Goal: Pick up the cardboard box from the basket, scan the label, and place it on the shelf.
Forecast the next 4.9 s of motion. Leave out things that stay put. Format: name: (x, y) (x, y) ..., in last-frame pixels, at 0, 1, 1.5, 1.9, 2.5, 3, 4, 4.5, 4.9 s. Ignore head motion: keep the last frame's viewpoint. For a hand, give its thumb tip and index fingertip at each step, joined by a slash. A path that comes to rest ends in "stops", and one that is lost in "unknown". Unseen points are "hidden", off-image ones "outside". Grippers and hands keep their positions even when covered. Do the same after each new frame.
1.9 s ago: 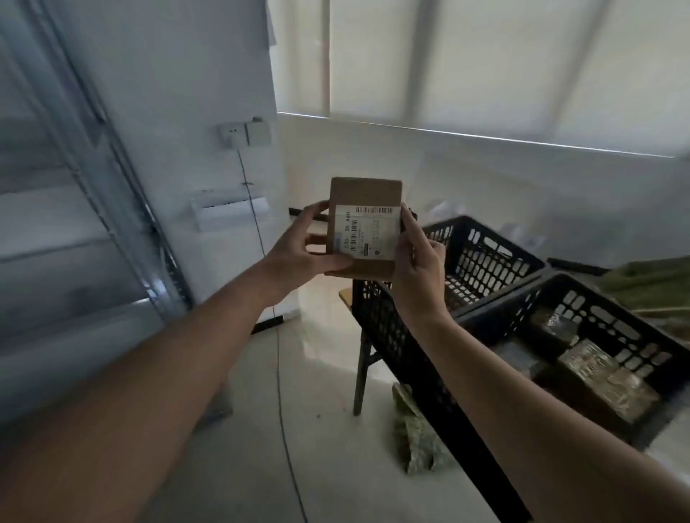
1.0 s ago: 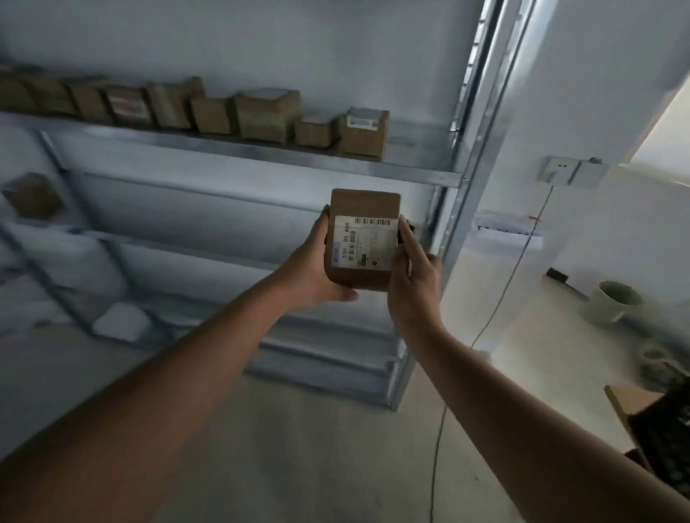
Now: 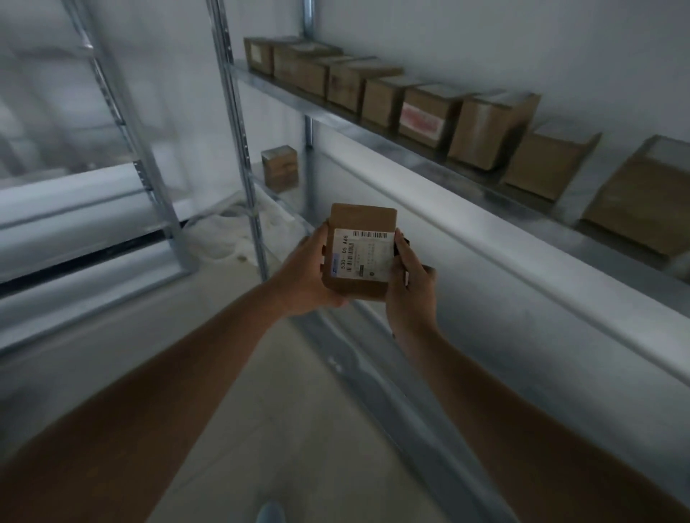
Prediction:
small cardboard box with blue-marked white label: (360, 250) (275, 148) (274, 143) (277, 145) (283, 150) (282, 152) (230, 119) (230, 119) hidden
small black handheld barcode scanner: (405, 246) (303, 154) (301, 157) (304, 166) (307, 169) (307, 169) (277, 139) (242, 147) (197, 218)
left hand: (348, 304)/(347, 226) (267, 177)/(269, 146) (266, 169)/(276, 149) (270, 170)/(285, 156) (277, 174)/(292, 162) (280, 174)/(291, 162) (271, 138)/(283, 137) (243, 136)/(263, 141) (217, 195)/(254, 199)
right hand: (397, 259)/(401, 231) (298, 157)/(303, 148) (295, 158)/(303, 152) (299, 164)/(308, 161) (302, 168)/(310, 166) (301, 167)/(308, 165) (270, 142)/(282, 135) (232, 149)/(253, 143) (184, 220)/(213, 215)

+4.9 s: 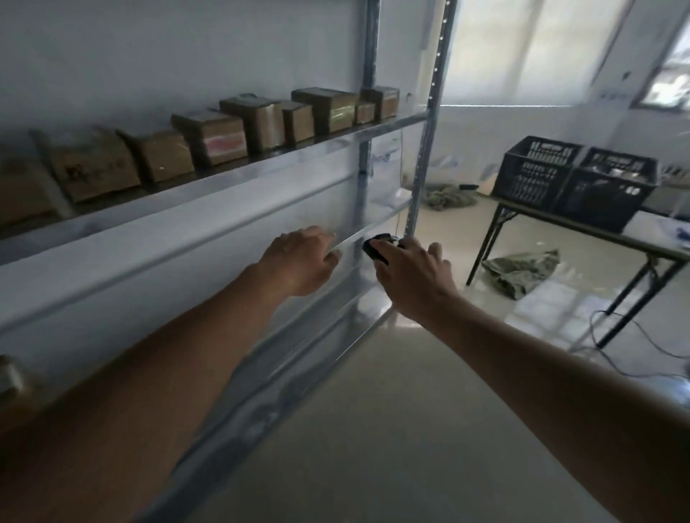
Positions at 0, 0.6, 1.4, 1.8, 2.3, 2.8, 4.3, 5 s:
taped cardboard box with large beige label: hidden hidden hidden hidden (621, 153) (614, 174) (621, 150) (630, 128)
small black handheld barcode scanner: (379, 247) (555, 191) (633, 161) (646, 150) (643, 151) (635, 160) (643, 140) (643, 136)
left hand: (340, 248)/(334, 232) (522, 185)/(510, 180) (607, 157)/(603, 154) (625, 147)/(620, 146) (619, 149)/(614, 151) (610, 170)/(605, 172) (620, 150)/(614, 140) (623, 133)/(626, 116)
right hand: (379, 261)/(372, 241) (550, 200)/(551, 185) (628, 165)/(632, 158) (644, 152)/(645, 147) (641, 152)/(644, 150) (635, 160)/(636, 159) (643, 140)/(643, 137) (644, 135)/(640, 132)

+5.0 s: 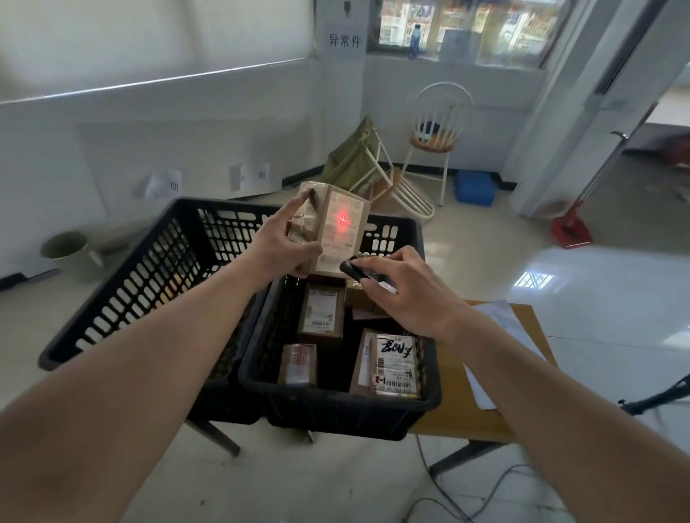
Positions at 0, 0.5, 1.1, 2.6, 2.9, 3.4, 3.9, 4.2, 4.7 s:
taped cardboard box with large beige label: (331, 229) (322, 223) (308, 211) hidden hidden hidden hidden hidden hidden
small black handheld barcode scanner: (364, 274) (360, 282) (348, 263) hidden hidden hidden hidden hidden hidden
left hand: (321, 248)/(312, 190) (312, 248)/(312, 186) (297, 236)/(297, 172) unknown
right hand: (364, 278)/(356, 254) (362, 287)/(351, 265) (346, 265)/(342, 243) unknown

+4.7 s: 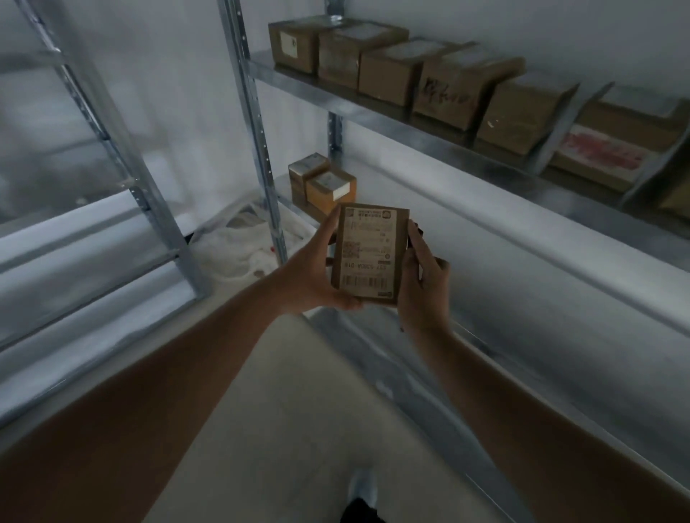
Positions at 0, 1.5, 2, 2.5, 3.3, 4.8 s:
taped cardboard box with large beige label: (370, 253) (350, 189) (351, 191) (349, 186) (334, 168) hidden
small black handheld barcode scanner: (417, 232) (383, 208) (380, 206) (387, 203) (428, 224) hidden
left hand: (360, 309)/(342, 204) (340, 214)/(364, 190) (339, 214)/(359, 191) (345, 204)/(364, 180) (395, 212)/(422, 193) unknown
right hand: (413, 249)/(416, 223) (381, 200)/(389, 198) (381, 202)/(387, 199) (386, 202)/(397, 197) (419, 227)/(439, 215) unknown

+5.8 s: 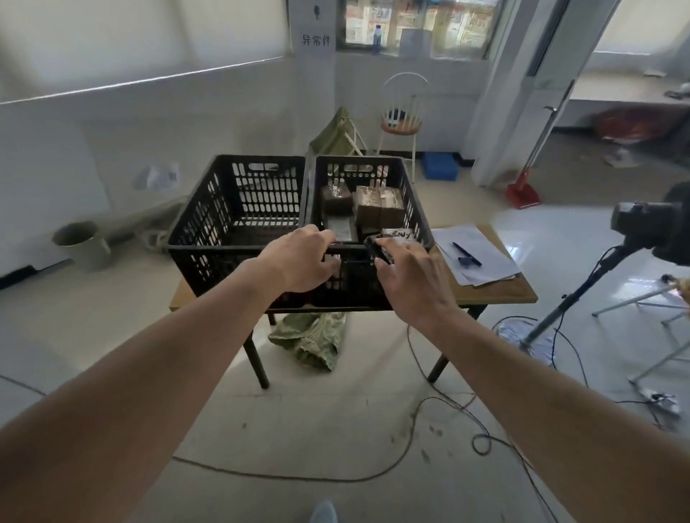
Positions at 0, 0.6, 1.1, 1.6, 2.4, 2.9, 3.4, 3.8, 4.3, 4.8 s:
small cardboard box with handwritten 1572 on label: hidden (344, 236) (340, 256) (346, 257) (360, 237) (355, 216) (351, 185) (343, 167) (340, 157) (332, 155)
small black handheld barcode scanner: (378, 250) (373, 207) (365, 213) (366, 217) (380, 189) (376, 186) (373, 174) stops
left hand: (340, 258)/(335, 237) (351, 226)/(347, 220) (340, 252)/(344, 246) (343, 256)/(348, 237) (362, 208)/(357, 216) (343, 209)/(338, 209) (341, 177)/(335, 161) (339, 156)/(337, 146) (332, 144)/(329, 132) (323, 143)/(322, 131)
right hand: (379, 258)/(380, 239) (375, 209)/(374, 202) (366, 215)/(364, 209) (367, 217)/(366, 212) (380, 191)/(379, 185) (375, 188)/(375, 182) (374, 176)/(370, 168) (374, 174)/(367, 164) stops

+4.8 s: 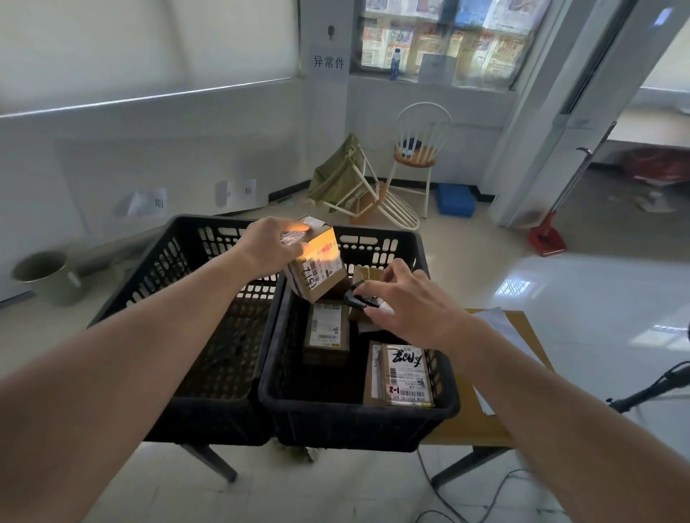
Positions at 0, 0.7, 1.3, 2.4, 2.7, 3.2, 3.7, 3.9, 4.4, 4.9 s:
small cardboard box with handwritten 1572 on label: (314, 259) (294, 250) (295, 238) (245, 252) (90, 313) hidden hidden hidden hidden hidden
small black handheld barcode scanner: (365, 301) (344, 302) (328, 303) (271, 201) (134, 228) hidden hidden hidden hidden hidden
left hand: (302, 242)/(304, 221) (286, 235)/(290, 212) (274, 230)/(287, 198) (201, 205)/(214, 206) outside unknown
right hand: (366, 308)/(355, 285) (344, 309)/(337, 290) (326, 306)/(321, 293) (288, 226)/(261, 204) (163, 261)/(115, 239) unknown

